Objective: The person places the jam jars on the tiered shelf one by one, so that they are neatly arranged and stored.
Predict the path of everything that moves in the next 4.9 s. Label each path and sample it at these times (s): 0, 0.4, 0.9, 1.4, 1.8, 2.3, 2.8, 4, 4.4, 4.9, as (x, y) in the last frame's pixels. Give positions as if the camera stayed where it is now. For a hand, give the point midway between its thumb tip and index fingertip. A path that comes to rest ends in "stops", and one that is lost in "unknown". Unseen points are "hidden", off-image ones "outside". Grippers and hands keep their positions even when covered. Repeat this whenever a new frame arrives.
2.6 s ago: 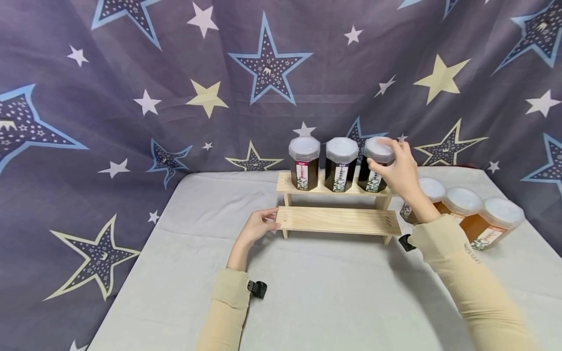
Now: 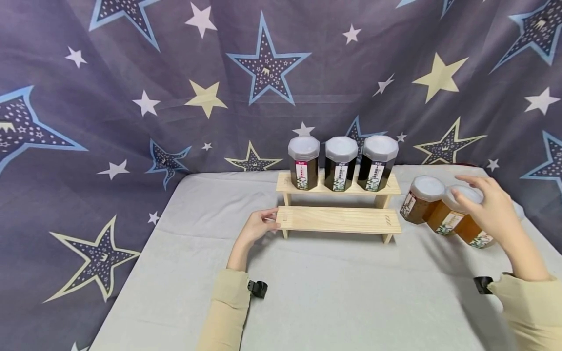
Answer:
right hand: (448, 183) (462, 188) (480, 197) (486, 202) (484, 206) (483, 207) (485, 209) (485, 212) (490, 212) (486, 210)

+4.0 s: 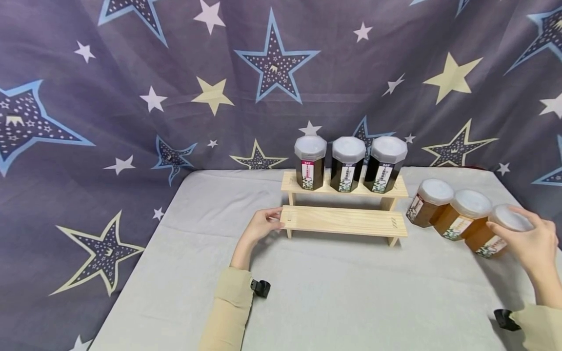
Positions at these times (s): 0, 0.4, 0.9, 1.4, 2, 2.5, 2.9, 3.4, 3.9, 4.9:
orange jam jar with white lid: (498, 232) (501, 234) (500, 233) (494, 232) (470, 223) (439, 216) (409, 213) (382, 210) (358, 208) (322, 204)
right hand: (495, 217) (500, 217) (496, 215) (490, 213) (463, 205) (430, 200) (399, 197) (373, 193) (347, 192) (308, 191)

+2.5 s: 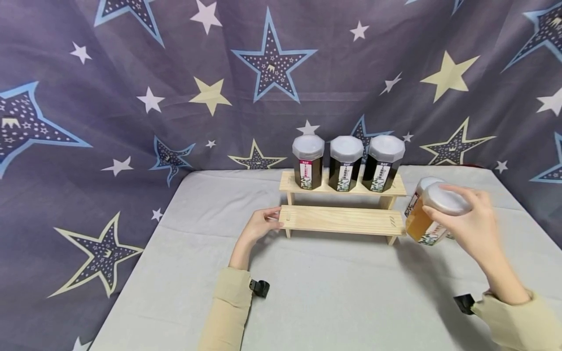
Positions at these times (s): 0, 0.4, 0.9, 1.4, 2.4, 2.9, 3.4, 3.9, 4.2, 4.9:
orange jam jar with white lid: (436, 214) (407, 212) (381, 209) (356, 207) (320, 203) (309, 203) stops
right hand: (427, 198) (397, 196) (371, 192) (345, 191) (306, 191) (296, 190) (292, 190) (291, 190) (290, 190) (297, 193)

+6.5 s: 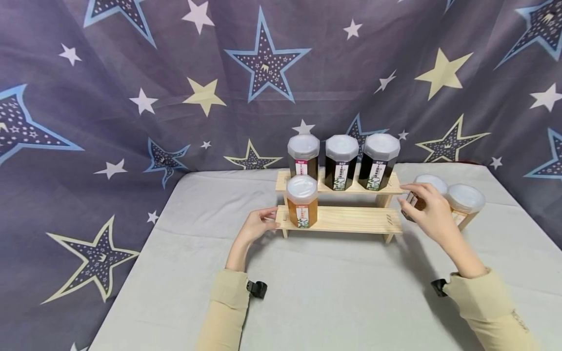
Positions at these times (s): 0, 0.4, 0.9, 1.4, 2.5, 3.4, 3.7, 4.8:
right hand: (395, 193) (426, 194) (446, 196) (452, 196) (451, 197) (450, 199) stops

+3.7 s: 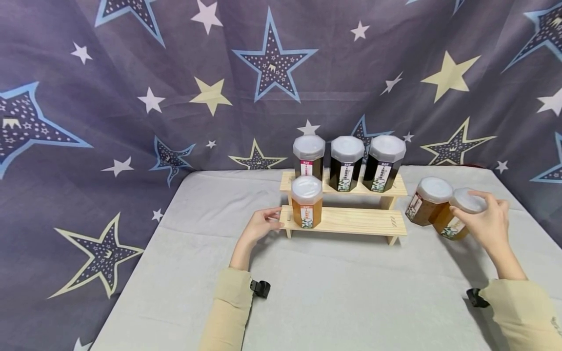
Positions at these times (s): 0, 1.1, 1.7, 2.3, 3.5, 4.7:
golden yellow jam jar with white lid: (461, 214) (458, 216) (443, 213) (411, 206) (368, 202) (348, 204)
right hand: (455, 202) (452, 203) (434, 199) (403, 193) (358, 190) (337, 193)

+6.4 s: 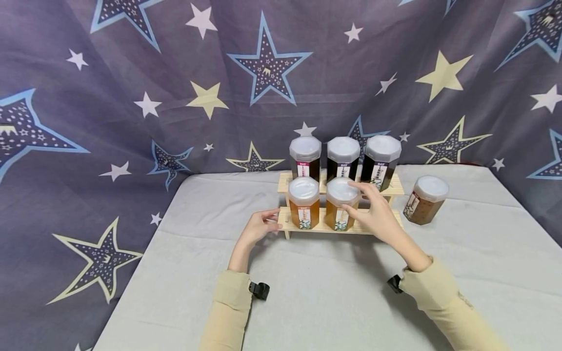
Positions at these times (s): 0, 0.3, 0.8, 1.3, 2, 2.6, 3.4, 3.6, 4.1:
right hand: (340, 195) (352, 195) (375, 197) (398, 193) (413, 188) (417, 185) stops

